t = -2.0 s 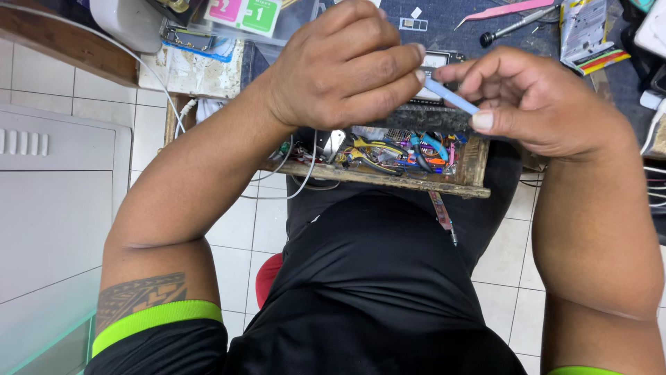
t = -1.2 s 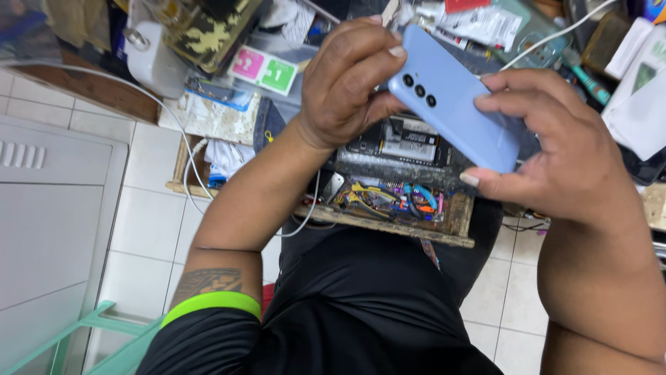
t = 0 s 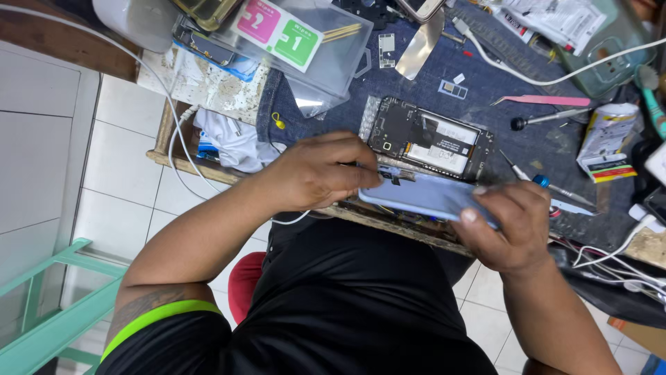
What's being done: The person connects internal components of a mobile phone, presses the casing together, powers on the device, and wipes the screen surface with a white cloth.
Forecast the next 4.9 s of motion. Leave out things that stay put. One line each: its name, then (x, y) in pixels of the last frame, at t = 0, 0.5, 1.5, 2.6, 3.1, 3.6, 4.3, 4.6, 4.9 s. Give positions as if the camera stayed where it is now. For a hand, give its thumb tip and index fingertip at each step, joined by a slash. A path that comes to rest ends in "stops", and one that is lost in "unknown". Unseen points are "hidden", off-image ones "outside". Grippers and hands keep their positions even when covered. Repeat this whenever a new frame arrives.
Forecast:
light blue phone back cover: (429, 196) (422, 187) (428, 176) (433, 172) stops
left hand: (362, 195)/(377, 182) (368, 177)/(377, 162) (372, 169)/(376, 150) (382, 171)/(380, 149) (384, 171)/(381, 147) (376, 171)/(382, 147) (379, 172)/(381, 151) (377, 172)/(381, 151) (374, 171)/(379, 155)
right hand: (446, 211)/(460, 214) (447, 204)/(463, 196) (414, 167)/(416, 142) (419, 168)/(416, 140) (417, 154)/(419, 136) (424, 154)/(420, 139) (422, 155)/(419, 143) stops

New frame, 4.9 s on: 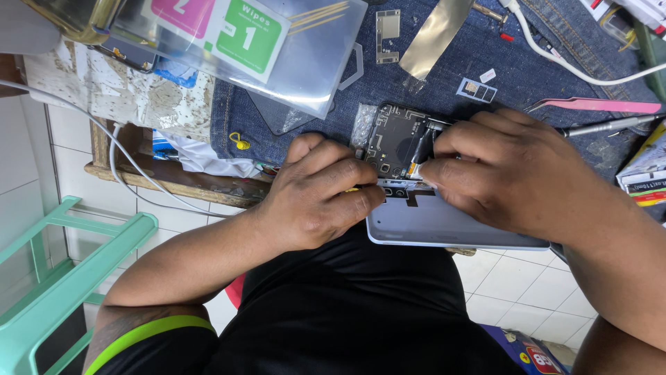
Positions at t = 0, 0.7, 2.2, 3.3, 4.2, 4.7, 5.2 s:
light blue phone back cover: (454, 222) (447, 226) (445, 224) (440, 223) (433, 222) stops
left hand: (373, 211)/(380, 197) (376, 214)/(382, 201) (372, 209)/(375, 199) (369, 208)/(372, 201) (370, 210)/(372, 201) stops
right hand: (440, 185)/(429, 172) (443, 205)/(423, 188) (425, 186)/(421, 177) (417, 183)/(415, 177) (418, 186)/(408, 175) (428, 208)/(419, 188) (428, 190)/(412, 180)

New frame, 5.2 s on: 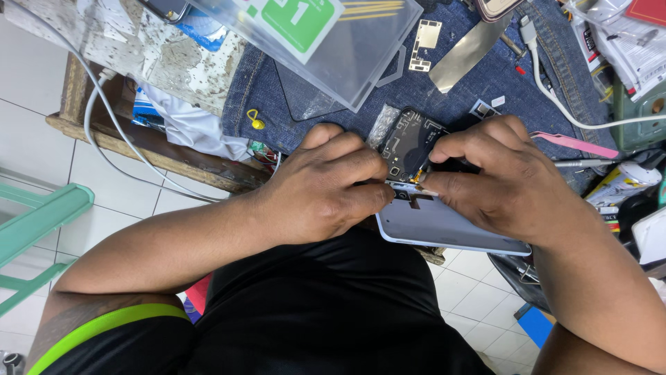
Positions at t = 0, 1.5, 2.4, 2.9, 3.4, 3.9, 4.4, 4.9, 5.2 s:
light blue phone back cover: (447, 224) (448, 224) (439, 222) (433, 225) (429, 228) stops
right hand: (437, 197)/(428, 186) (442, 196)/(420, 188) (422, 193)/(413, 183) (418, 188)/(412, 179) (420, 197)/(415, 176) (425, 192)/(411, 177) (433, 193)/(412, 171) (426, 194)/(412, 174) (432, 196)/(410, 175)

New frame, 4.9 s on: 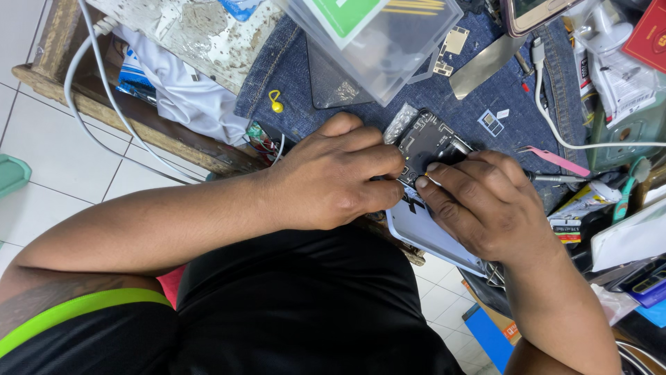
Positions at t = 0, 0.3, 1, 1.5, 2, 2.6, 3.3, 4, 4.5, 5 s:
left hand: (385, 202)/(388, 202) (382, 205)/(384, 202) (383, 201)/(385, 199) (381, 206)/(384, 203) (384, 203)/(386, 201) (382, 203)/(386, 199) (383, 204)/(384, 202) (383, 200)/(383, 200) (387, 203)/(386, 199) (384, 216)/(402, 205)
right hand: (428, 201)/(420, 180) (434, 204)/(416, 181) (432, 196)/(418, 185) (430, 202)/(417, 186) (430, 203)/(416, 184) (433, 200)/(415, 178) (430, 205)/(418, 185) (427, 185)/(440, 167) (427, 188)/(433, 176) (467, 289)/(492, 250)

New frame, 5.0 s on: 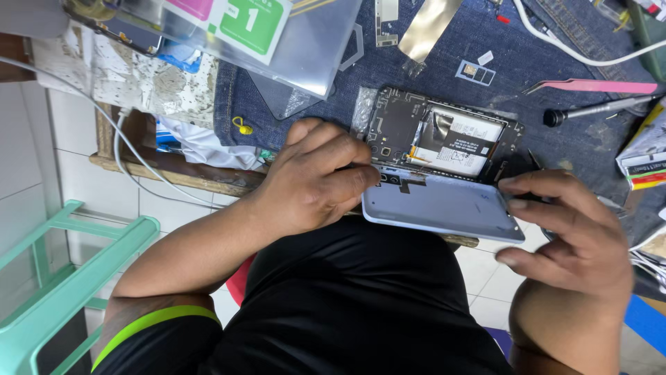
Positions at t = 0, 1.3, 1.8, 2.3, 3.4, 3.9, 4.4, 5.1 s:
light blue phone back cover: (441, 204) (435, 152) (454, 142) (437, 152) (457, 149) (460, 150) (462, 155) (458, 174)
black phone body with exposed battery: (443, 136) hidden hidden hidden (453, 110) (453, 117) (451, 120) (444, 141)
left hand: (370, 194)/(379, 179) (378, 164)/(382, 128) unknown
right hand: (495, 256)/(513, 205) (469, 198)/(512, 140) (498, 187)/(522, 153) (435, 202)/(470, 154) (479, 170)/(497, 161) (475, 176)/(495, 167) (468, 175)/(483, 173) (478, 201)/(506, 199)

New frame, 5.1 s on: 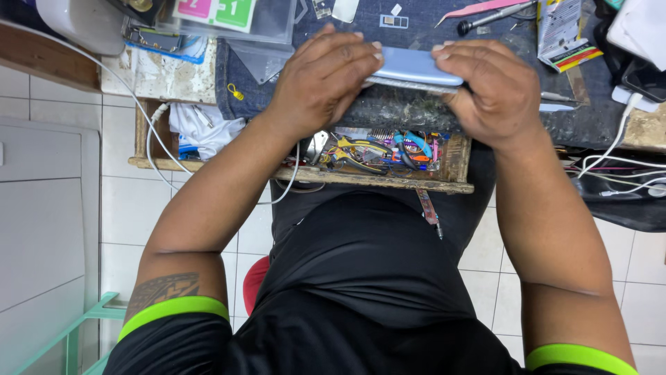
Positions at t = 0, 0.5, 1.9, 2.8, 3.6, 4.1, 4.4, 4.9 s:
light blue phone back cover: (404, 66) (410, 78) (403, 82) (399, 76) (407, 89) (405, 90) (424, 84) (435, 87)
black phone body with exposed battery: (406, 83) (410, 93) hidden hidden (407, 98) (404, 97) (423, 93) (433, 95)
left hand: (371, 76)/(383, 57) (389, 92)/(402, 65) (387, 110)/(390, 85) (384, 107)/(386, 87) (385, 109)/(389, 82) (378, 106)/(389, 87) (379, 97)/(390, 77) (401, 97)/(418, 76)
right hand: (430, 83)/(442, 61) (411, 108)/(428, 72) (419, 110)/(435, 78) (413, 100)/(423, 76) (419, 106)/(422, 79) (410, 100)/(416, 79) (436, 99)/(445, 75) (439, 99)/(448, 81)

